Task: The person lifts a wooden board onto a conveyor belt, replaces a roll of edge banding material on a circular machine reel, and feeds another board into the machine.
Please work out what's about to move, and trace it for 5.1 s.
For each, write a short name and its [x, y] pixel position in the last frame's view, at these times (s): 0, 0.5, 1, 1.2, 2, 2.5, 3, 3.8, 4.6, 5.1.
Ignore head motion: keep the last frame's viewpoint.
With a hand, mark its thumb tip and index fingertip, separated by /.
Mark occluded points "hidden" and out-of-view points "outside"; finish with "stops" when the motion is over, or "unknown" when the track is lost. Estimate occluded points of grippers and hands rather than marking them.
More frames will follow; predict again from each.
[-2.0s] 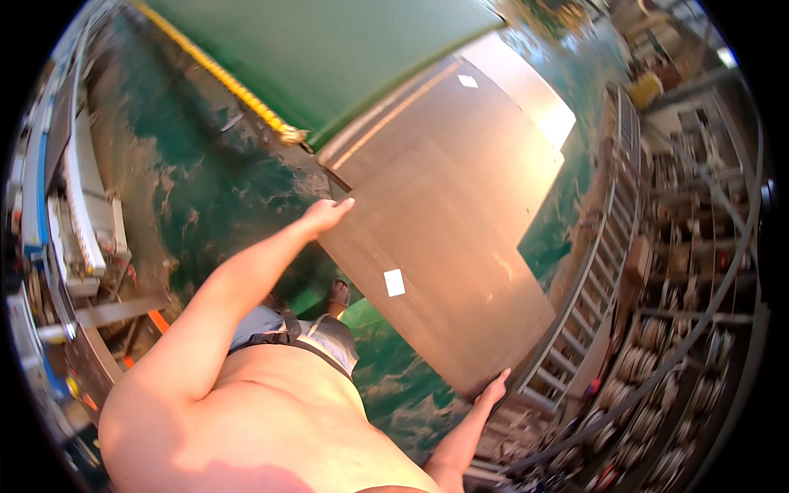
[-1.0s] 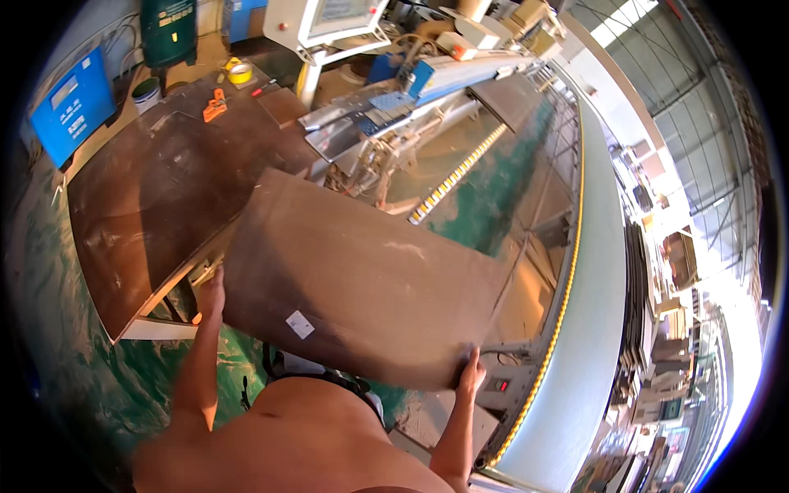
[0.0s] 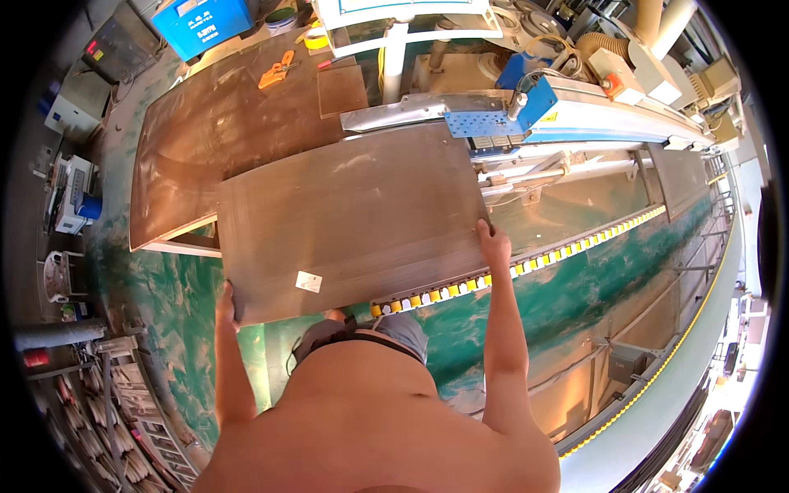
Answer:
brown rectangular wooden board with white label: [354, 224] [371, 212] [395, 212] [402, 210] [443, 207] [481, 197] [515, 192] [670, 179] stops
left hand: [229, 284]/[240, 283] [244, 271]/[257, 270] [238, 272]/[253, 274] [242, 271]/[257, 270] [320, 248]/[327, 253] [330, 271]/[333, 278] [304, 288]/[304, 293] [289, 284]/[283, 277] [316, 423]/[322, 417] [331, 469]/[338, 466]
right hand: [481, 223]/[487, 230] [495, 235]/[511, 246] [489, 233]/[509, 252] [499, 233]/[516, 253] [551, 218]/[557, 226] [464, 248]/[481, 257] [497, 238]/[507, 250] [319, 453]/[318, 451] outside/[328, 487] [209, 441]/[210, 432]

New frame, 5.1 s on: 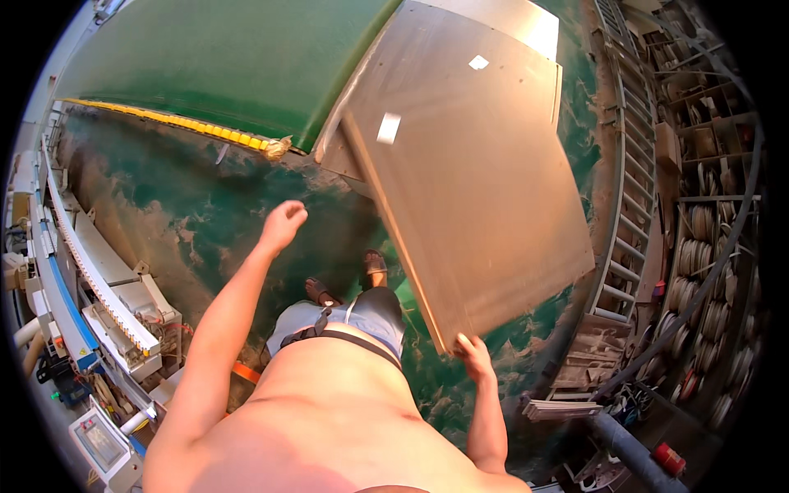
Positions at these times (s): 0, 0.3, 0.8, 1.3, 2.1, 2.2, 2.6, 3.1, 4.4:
brown square wooden board with corner label: [475, 210] [458, 256] [254, 202] [158, 351] [147, 377] [141, 373] [133, 362] [142, 339] [65, 273]
brown square wooden board with central label: [462, 68] [462, 68] hidden hidden hidden hidden hidden hidden [476, 114]
left hand: [305, 214]/[302, 209] [367, 199]/[362, 209] [214, 245]/[232, 250] [243, 417]/[259, 407] [253, 411]/[263, 399] [247, 405]/[256, 395] [235, 395]/[241, 385] [201, 371]/[210, 359] [239, 325]/[239, 324]
right hand: [469, 330]/[462, 333] [530, 361]/[518, 363] [517, 249]/[507, 244] [186, 214]/[209, 208] [134, 282]/[136, 271] [134, 288]/[137, 274] [127, 284]/[131, 270] [112, 269]/[118, 259] [379, 145]/[389, 141]

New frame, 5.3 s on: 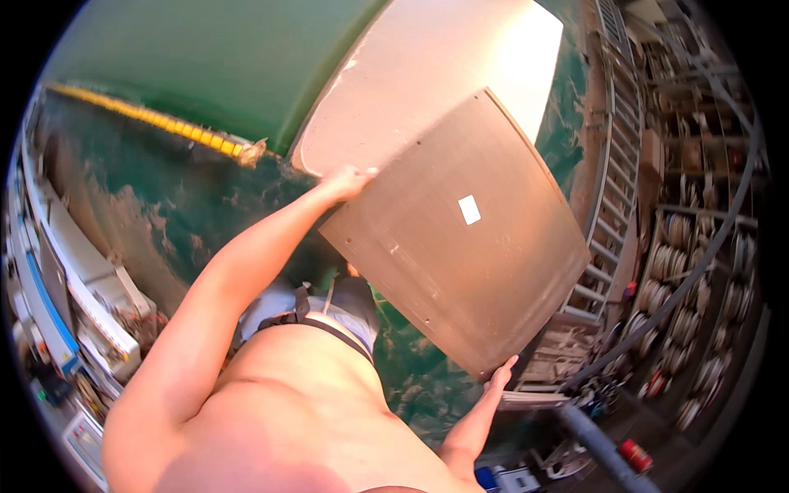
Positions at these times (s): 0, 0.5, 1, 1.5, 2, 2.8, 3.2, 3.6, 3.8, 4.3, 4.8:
brown square wooden board with central label: [459, 234] [400, 155] [161, 236] [195, 332] [185, 329] [155, 300] [133, 287] [116, 304] stops
left hand: [372, 174]/[360, 177] [236, 178]/[246, 190] [182, 385]/[195, 377] [230, 422]/[238, 408] [214, 394]/[223, 380] [165, 365]/[175, 353] [172, 374]/[175, 365] [93, 287]/[96, 280] [72, 210]/[81, 197] [77, 164]/[91, 157] [103, 216]/[102, 213]
right hand: [517, 355]/[500, 358] [514, 252]/[504, 253] [164, 160]/[189, 167] [108, 278]/[118, 260] [97, 272]/[103, 263] [84, 261]/[92, 250] [108, 289]/[117, 277] [82, 270]/[81, 264] [98, 201]/[98, 199] [66, 173]/[67, 168] [93, 110]/[96, 97]

